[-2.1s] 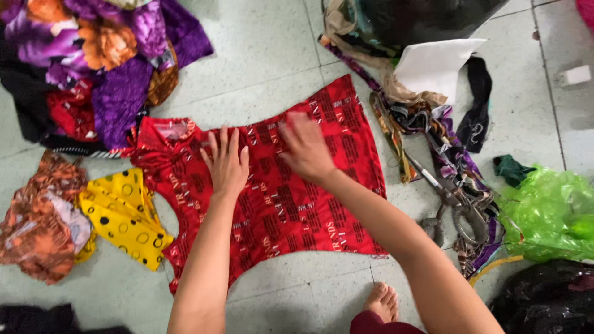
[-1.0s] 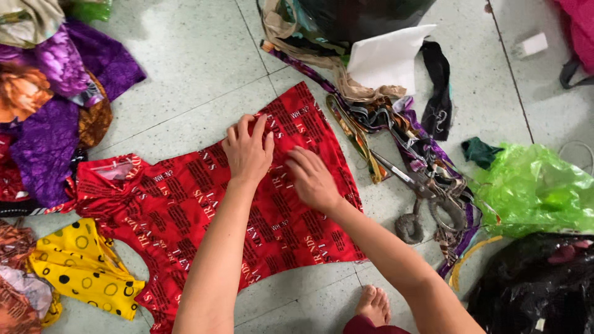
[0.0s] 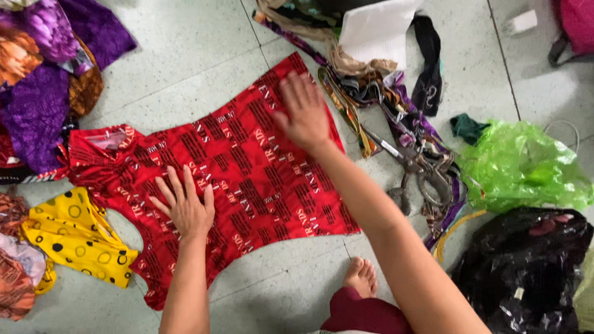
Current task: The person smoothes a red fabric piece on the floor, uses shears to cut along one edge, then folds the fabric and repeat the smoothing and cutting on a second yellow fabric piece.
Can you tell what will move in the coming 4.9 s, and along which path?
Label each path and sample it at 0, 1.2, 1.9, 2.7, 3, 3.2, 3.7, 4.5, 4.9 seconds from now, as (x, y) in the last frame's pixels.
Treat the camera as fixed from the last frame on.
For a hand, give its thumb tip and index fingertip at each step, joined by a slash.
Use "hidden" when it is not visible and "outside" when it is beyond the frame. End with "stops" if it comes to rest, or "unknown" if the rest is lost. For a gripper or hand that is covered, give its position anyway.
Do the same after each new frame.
red printed garment: (223, 183) (213, 178) (234, 197) (236, 196) (234, 196) (241, 197) (240, 193) (232, 189) (220, 181)
left hand: (210, 190)/(187, 171) (215, 241)/(189, 222) (186, 175)/(166, 154) (239, 156)/(223, 130) (231, 165)/(214, 140) (173, 187)/(149, 168) (129, 165)/(115, 165) (198, 191)/(179, 166) (272, 227)/(268, 198)
right hand: (270, 116)/(278, 80) (302, 191)/(309, 159) (236, 153)/(230, 121) (279, 134)/(292, 101) (282, 148)/(283, 117) (294, 173)/(297, 141) (300, 168)/(301, 138) (308, 154)/(313, 126) (414, 186)/(422, 171)

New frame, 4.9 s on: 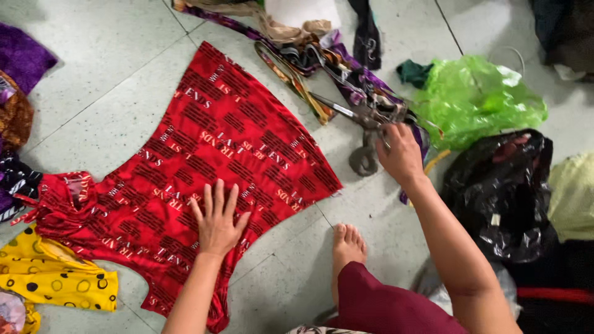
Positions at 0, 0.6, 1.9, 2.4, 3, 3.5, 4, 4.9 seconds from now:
large metal shears: (366, 121) (370, 122) (367, 241) (367, 235) (357, 228) (355, 226) (352, 221) (348, 211)
left hand: (250, 217)/(238, 190) (274, 222)/(264, 199) (324, 211)/(326, 206) (326, 203)/(330, 202) (329, 198)/(328, 197) (331, 197)/(330, 203) stops
right hand: (377, 145)/(382, 129) (376, 160)/(388, 139) (374, 269)/(374, 267) (367, 258)/(381, 263) (351, 250)/(368, 253) (349, 247)/(364, 250) (349, 247)/(363, 249) (343, 229)/(356, 237)

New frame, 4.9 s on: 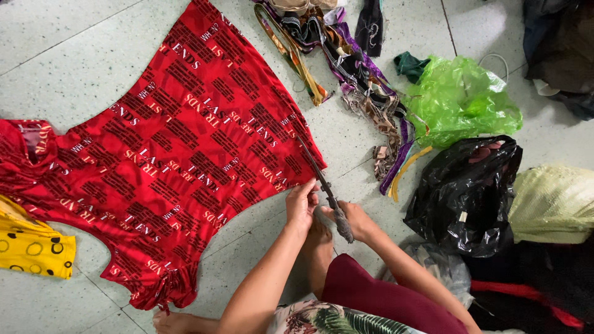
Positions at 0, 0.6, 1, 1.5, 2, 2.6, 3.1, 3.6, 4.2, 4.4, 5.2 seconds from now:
large metal shears: (330, 197) (327, 188) (319, 175) (319, 173) (312, 158) (310, 151) (312, 146) (299, 130) (300, 133) (301, 131) (293, 118)
left hand: (316, 181)/(312, 188) (273, 179)/(264, 151) (272, 180)/(265, 152) (271, 180)/(265, 152) (273, 180)/(265, 152) (273, 179)/(265, 152) (273, 178)/(265, 151) (274, 179)/(266, 151) (273, 179)/(266, 152) (273, 180)/(266, 151) (221, 65)/(202, 32)
right hand: (325, 214)/(336, 223) (322, 211)/(338, 222) (310, 195)/(327, 204) (314, 195)/(331, 205) (306, 181)/(321, 191) (303, 170)/(321, 182) (308, 171)/(324, 180) (291, 151)/(312, 163) (296, 155)/(312, 165) (299, 151)/(314, 165) (289, 139)/(303, 149)

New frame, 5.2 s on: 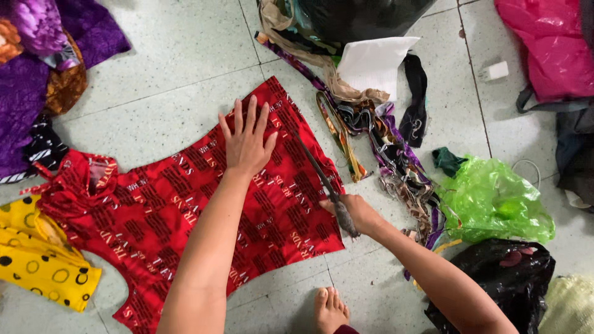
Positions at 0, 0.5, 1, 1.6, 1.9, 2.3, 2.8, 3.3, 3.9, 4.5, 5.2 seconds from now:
large metal shears: (330, 190) (322, 178) (313, 168) (309, 158) (306, 157) (308, 157) (302, 148) (298, 144) (292, 133) (299, 134) (297, 130)
right hand: (324, 210)/(335, 220) (320, 200)/(333, 214) (310, 189)/(327, 206) (305, 179)/(325, 199) (300, 175)/(320, 193) (309, 181)/(319, 189) (303, 170)/(321, 188) (295, 165)/(316, 181) (290, 152)/(313, 175) (293, 166)/(309, 169) (321, 153)/(325, 152)

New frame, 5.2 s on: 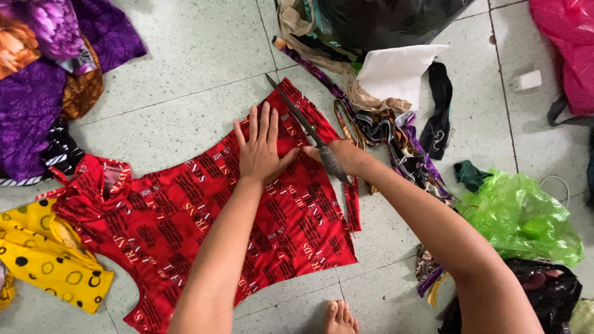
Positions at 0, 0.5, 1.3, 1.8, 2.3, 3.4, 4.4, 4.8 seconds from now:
large metal shears: (316, 139) (315, 137) (316, 137) (337, 133) (425, 223) (429, 240) stops
red fabric strip: (331, 138) (331, 138) (331, 138) (350, 129) (421, 196) (420, 211) stops
left hand: (299, 152)/(277, 113) (294, 133)/(279, 100) (295, 136)/(277, 101) (297, 136)/(277, 99) (340, 225)/(341, 195) (327, 246)/(326, 217) (338, 236)/(344, 209) (339, 257)/(339, 250)
right hand: (338, 161)/(342, 161) (328, 170)/(326, 169) (330, 170)/(333, 171) (335, 159)/(341, 163) (427, 251)/(431, 245) (353, 212)/(361, 202) (420, 267)/(438, 255) (414, 273)/(431, 257)

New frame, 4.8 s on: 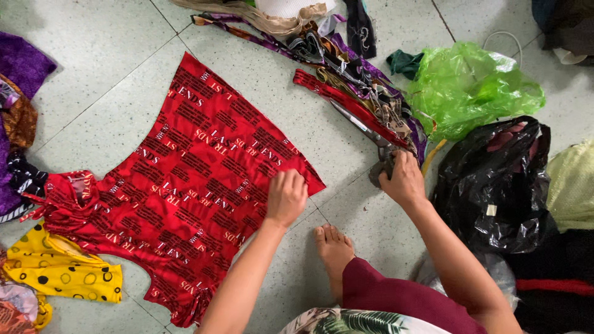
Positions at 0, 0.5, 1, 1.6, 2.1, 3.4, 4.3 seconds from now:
large metal shears: (382, 142) (388, 146) (379, 184) (362, 207) (329, 193) (316, 187) (315, 176)
left hand: (308, 188)/(304, 182) (314, 188)/(310, 173) (300, 166)/(288, 132) (275, 169)/(259, 141) stops
right hand: (384, 180)/(396, 160) (380, 178)/(394, 164) (369, 202)/(372, 201) (368, 223)/(376, 227) (329, 211)/(343, 213) (309, 205)/(330, 206) (313, 191)/(330, 199)

